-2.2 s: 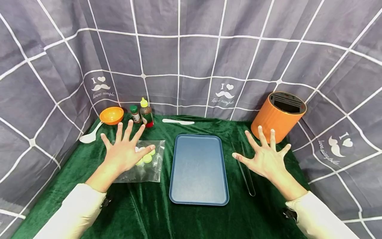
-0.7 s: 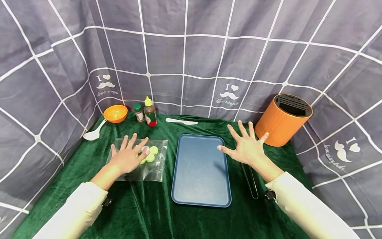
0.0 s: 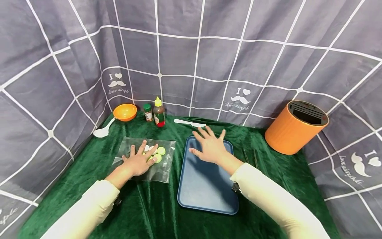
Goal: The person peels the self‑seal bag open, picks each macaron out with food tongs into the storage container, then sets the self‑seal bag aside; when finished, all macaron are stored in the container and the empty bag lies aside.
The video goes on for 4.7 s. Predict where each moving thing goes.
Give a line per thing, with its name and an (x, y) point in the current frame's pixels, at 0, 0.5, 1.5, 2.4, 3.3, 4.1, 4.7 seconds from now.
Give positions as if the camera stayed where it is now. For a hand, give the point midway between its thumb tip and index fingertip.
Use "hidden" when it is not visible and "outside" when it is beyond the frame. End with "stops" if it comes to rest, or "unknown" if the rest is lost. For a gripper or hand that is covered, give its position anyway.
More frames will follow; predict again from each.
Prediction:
right hand: (193, 140) (173, 141) (173, 142) (176, 143) (174, 145) (175, 153) (171, 160)

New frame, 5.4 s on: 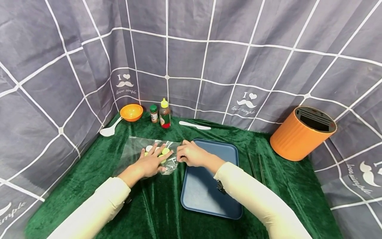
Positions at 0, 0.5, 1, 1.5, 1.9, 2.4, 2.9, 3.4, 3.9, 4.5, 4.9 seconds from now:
metal food tongs: (257, 171) (257, 171) (257, 171) (257, 171) (257, 171) (257, 171) (257, 171) (257, 171) (263, 183) (247, 164) (221, 159)
left hand: (172, 160) (171, 161) (172, 160) (165, 156) (151, 155) stops
right hand: (179, 162) (174, 173) (181, 171) (180, 165) (179, 166) (179, 166) (195, 160) (242, 163) (259, 177) (244, 166) (219, 159)

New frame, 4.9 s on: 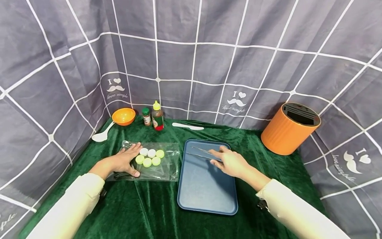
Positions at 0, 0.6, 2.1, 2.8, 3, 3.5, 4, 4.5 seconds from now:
metal food tongs: (214, 157) (190, 154) (194, 147) (218, 148) (217, 149) (215, 147) (193, 153) (179, 158)
green macaron: (160, 154) (160, 154) (173, 149) (193, 147) stops
right hand: (212, 157) (194, 157) (197, 152) (215, 152) (215, 152) (215, 151) (200, 156) (187, 161)

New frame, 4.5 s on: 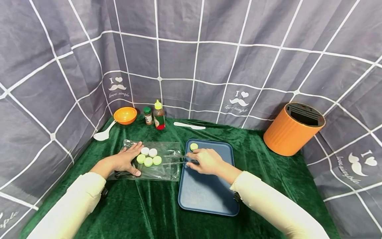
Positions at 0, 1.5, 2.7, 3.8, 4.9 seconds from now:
metal food tongs: (179, 159) (195, 153) (221, 152) (194, 154) (172, 153)
green macaron: (157, 161) (177, 151) (202, 147) stops
right hand: (188, 161) (203, 155) (226, 154) (205, 157) (178, 154)

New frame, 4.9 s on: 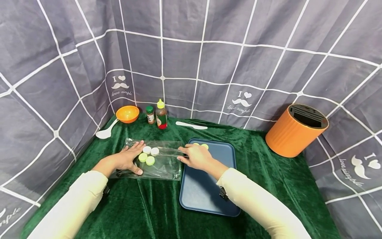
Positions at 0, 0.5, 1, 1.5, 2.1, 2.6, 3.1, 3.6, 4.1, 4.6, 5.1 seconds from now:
metal food tongs: (174, 153) (173, 153) (186, 150) (206, 149) (230, 151) (233, 153) (232, 153) (230, 150) (205, 156) (190, 159) (177, 161)
white macaron: (155, 151) (155, 151) (166, 148) (187, 146) (211, 146) (213, 148) stops
right hand: (180, 154) (179, 154) (191, 153) (212, 152) (235, 154) (238, 156) (237, 156) (233, 154) (210, 158) (193, 162) (181, 163)

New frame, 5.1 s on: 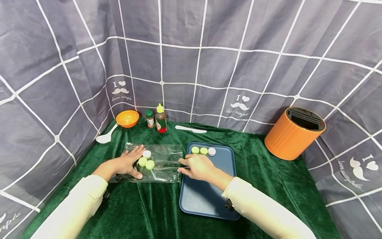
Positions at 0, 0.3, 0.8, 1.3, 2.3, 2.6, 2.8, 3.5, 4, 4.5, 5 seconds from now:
metal food tongs: (176, 165) (178, 164) (178, 163) (170, 163) (188, 160) (202, 159) (211, 160) (215, 163) (211, 159) (189, 157) (172, 156)
green macaron: (150, 165) (150, 165) (150, 165) (150, 164) (168, 159) (182, 157) (190, 157) (195, 158) (194, 158) (194, 158) hidden
right hand: (180, 166) (183, 165) (183, 164) (176, 165) (193, 162) (208, 162) (216, 163) (219, 166) (214, 162) (194, 160) (177, 158)

